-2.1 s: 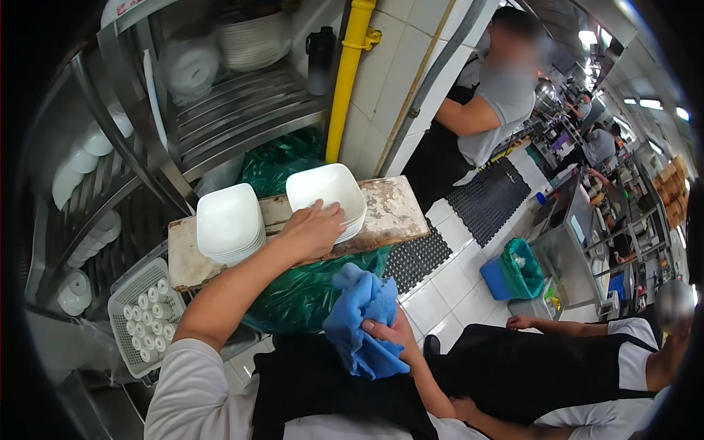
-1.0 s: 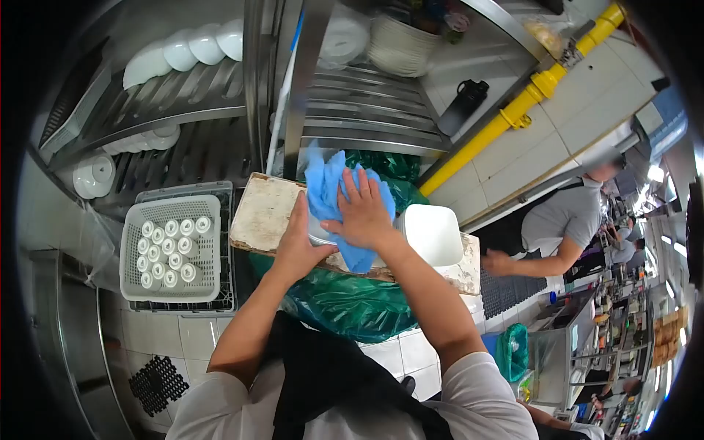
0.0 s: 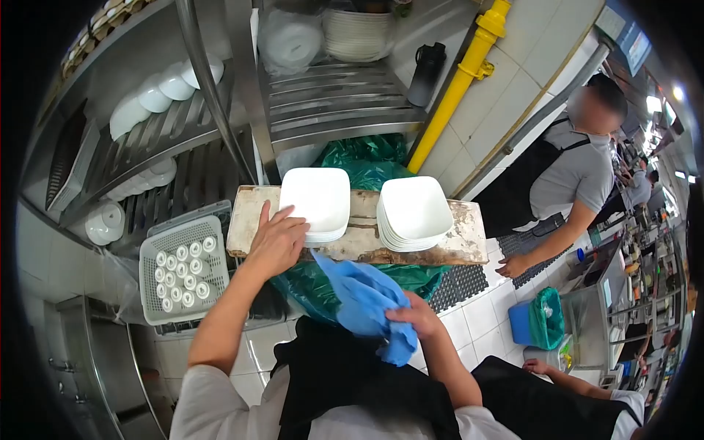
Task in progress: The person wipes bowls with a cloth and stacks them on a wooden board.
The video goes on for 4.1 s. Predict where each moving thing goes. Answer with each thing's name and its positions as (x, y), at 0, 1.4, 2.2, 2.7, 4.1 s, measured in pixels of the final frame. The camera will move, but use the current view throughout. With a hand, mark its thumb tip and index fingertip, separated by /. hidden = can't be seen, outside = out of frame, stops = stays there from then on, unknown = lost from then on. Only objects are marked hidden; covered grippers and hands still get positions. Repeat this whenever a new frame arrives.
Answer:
blue cloth: (370, 302) (374, 224) (396, 323) (414, 335) (305, 218)
white square bowl: (316, 199) (338, 284) (414, 206) stops
left hand: (296, 238)/(305, 224) (351, 299)/(357, 293) (420, 244)/(423, 230) (419, 242)/(420, 224) (308, 230)/(278, 194)
right hand: (388, 313)/(376, 298) (366, 254)/(384, 216) (398, 310)/(388, 307) (420, 345)/(406, 328) (301, 234)/(310, 218)

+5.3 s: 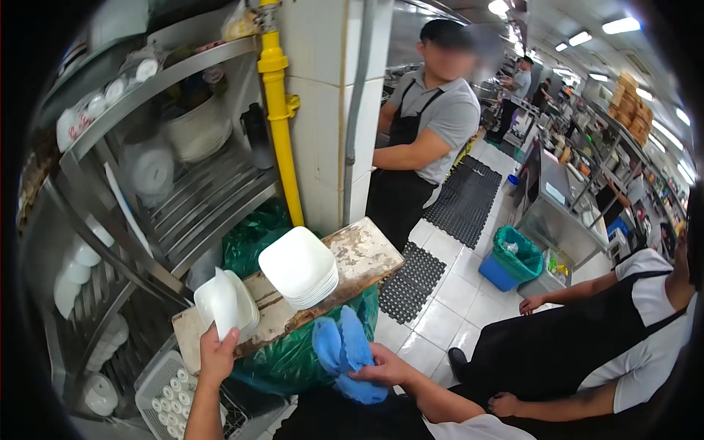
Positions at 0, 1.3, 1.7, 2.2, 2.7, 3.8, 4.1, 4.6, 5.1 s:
blue cloth: (347, 352) (362, 362) (352, 373) (244, 333) (222, 309) (338, 379) (327, 369) (249, 353) (311, 355)
white square bowl: (224, 302) (291, 256) stops
white square bowl: (242, 305) (242, 305) (242, 305) (242, 305) (242, 305) (242, 305) (232, 307) (222, 316) (207, 331)
left hand: (240, 331)/(240, 322) (317, 280)/(313, 268) (324, 283)/(311, 262) (232, 336)/(192, 317) (228, 330)/(192, 317) (234, 340)/(231, 332) (238, 339)/(240, 324) (262, 365)/(260, 351) (240, 378)/(236, 343)
right hand: (353, 374)/(341, 356) (349, 360)/(340, 348) (361, 389)/(345, 363) (245, 341)/(235, 310) (224, 340)/(226, 313) (364, 379)/(338, 375) (352, 374)/(318, 354) (255, 400)/(241, 339) (281, 338)/(271, 326)

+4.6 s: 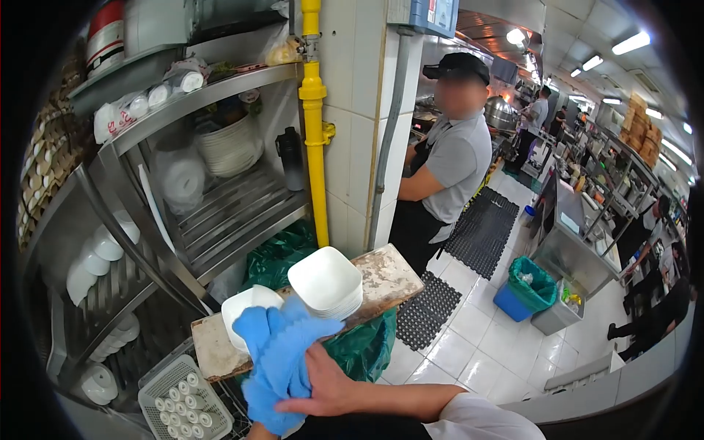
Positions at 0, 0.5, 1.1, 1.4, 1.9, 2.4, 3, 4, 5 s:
blue cloth: (279, 357) (334, 367) (379, 372) (386, 380) (340, 388) (245, 312) (243, 325) (299, 376) (341, 373)
white square bowl: (258, 320) (271, 330) (324, 273) stops
left hand: (289, 371)/(288, 358) (269, 379)/(267, 348) (344, 294)/(340, 285) (344, 299)/(335, 289) (277, 330)/(252, 308) (252, 343)/(220, 323) (258, 342)/(222, 324) (258, 348)/(254, 335) (259, 346)/(263, 336)
right hand: (280, 402)/(274, 344) (307, 348)/(298, 338) (384, 361)/(376, 358) (391, 375)/(380, 367) (343, 392)/(331, 379) (242, 330)/(241, 302) (251, 344)/(246, 337) (309, 379)/(300, 372) (366, 388)/(339, 366)

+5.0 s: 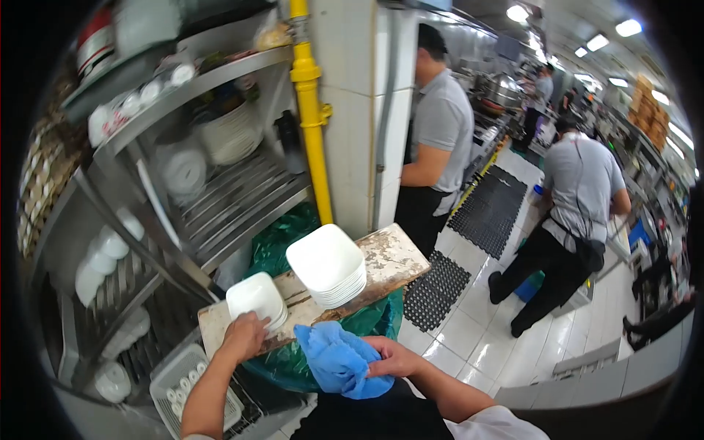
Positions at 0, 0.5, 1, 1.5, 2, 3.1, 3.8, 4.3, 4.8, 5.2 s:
blue cloth: (341, 359) (279, 333) (299, 338) (352, 365) (379, 364) (248, 291) (253, 303) (299, 372) (357, 369) (350, 355)
white square bowl: (254, 299) (236, 308) (240, 333) (319, 244) (325, 254) stops
left hand: (263, 332)/(266, 322) (245, 335)/(246, 323) (252, 377)/(250, 361) (333, 283)/(336, 271) (347, 279)/(342, 278) (264, 330)/(226, 314) (267, 331)/(232, 313) (261, 332)/(261, 329) (265, 333)/(268, 317) (269, 333)/(268, 319)
right hand: (366, 373)/(339, 350) (297, 380)/(283, 344) (277, 300)/(266, 289) (351, 360)/(341, 345) (380, 360)/(368, 344) (256, 318)/(250, 297) (261, 321)/(256, 301) (317, 372)/(302, 361) (369, 373)/(356, 362) (359, 365)/(345, 349)

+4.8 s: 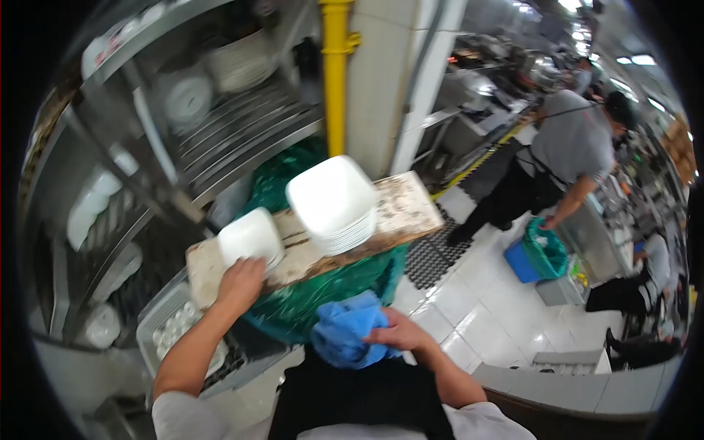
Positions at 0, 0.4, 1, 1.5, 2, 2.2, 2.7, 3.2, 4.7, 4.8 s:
blue cloth: (352, 329) (347, 313) (231, 261) (288, 327) (338, 320) (352, 323) (332, 328) (252, 253) (361, 335) (358, 330)
white square bowl: (250, 239) (249, 239) (235, 254) (217, 273) (321, 185) (332, 191) stops
left hand: (255, 277)/(260, 259) (260, 277)/(261, 261) (251, 310)/(249, 298) (211, 312)/(211, 291) (338, 215)/(340, 202) (353, 221)/(348, 214) (351, 227)/(340, 191) (254, 275)/(218, 252) (266, 272)/(266, 258) (266, 275)/(267, 258)
right hand: (366, 335)/(352, 321) (357, 327)/(342, 305) (231, 309)/(233, 275) (275, 310)/(270, 308) (341, 323)/(337, 314) (364, 327)/(359, 318) (347, 349)/(333, 329) (240, 243)/(242, 211) (399, 351)/(362, 321) (394, 351)/(359, 318)

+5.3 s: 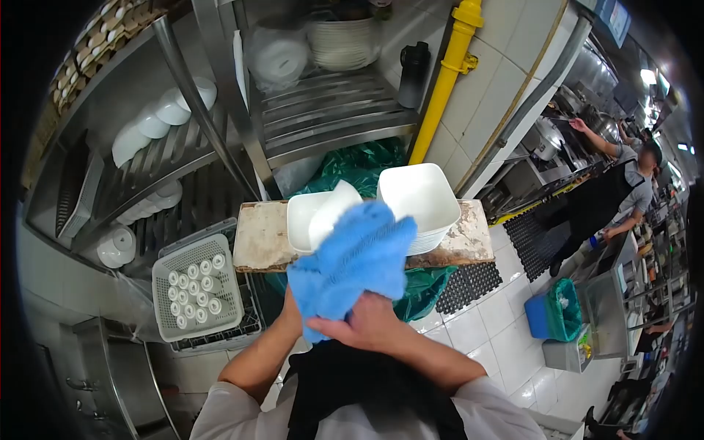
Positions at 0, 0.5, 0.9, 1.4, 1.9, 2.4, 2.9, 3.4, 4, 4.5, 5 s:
blue cloth: (352, 262) (334, 293) (341, 327) (407, 327) (373, 328) (321, 201) (319, 220) (334, 278) (415, 342) (396, 320) (298, 262)
white square bowl: (333, 213) (284, 251) (374, 207) (419, 193) stops
white square bowl: (307, 220) (307, 220) (307, 220) (307, 220) (307, 220) (307, 220) (307, 220) (307, 220) (307, 220) (307, 203) hidden
left hand: (326, 272)/(329, 256) (278, 299)/(284, 282) (369, 249)/(377, 231) (433, 230)/(428, 219) (436, 236)/(438, 199) (314, 253)/(280, 217) (314, 250)/(277, 213) (311, 249)/(306, 224) (316, 251)/(320, 244) (325, 236)/(325, 225) (276, 285)/(285, 275)
right hand: (315, 328)/(320, 290) (304, 237)/(302, 210) (334, 314)/(326, 309) (413, 323)/(404, 315) (378, 348)/(371, 329) (309, 212)/(316, 189) (305, 255)/(304, 233) (338, 269)/(327, 258) (433, 348)/(410, 320) (394, 345)/(386, 322) (298, 249)/(298, 228)

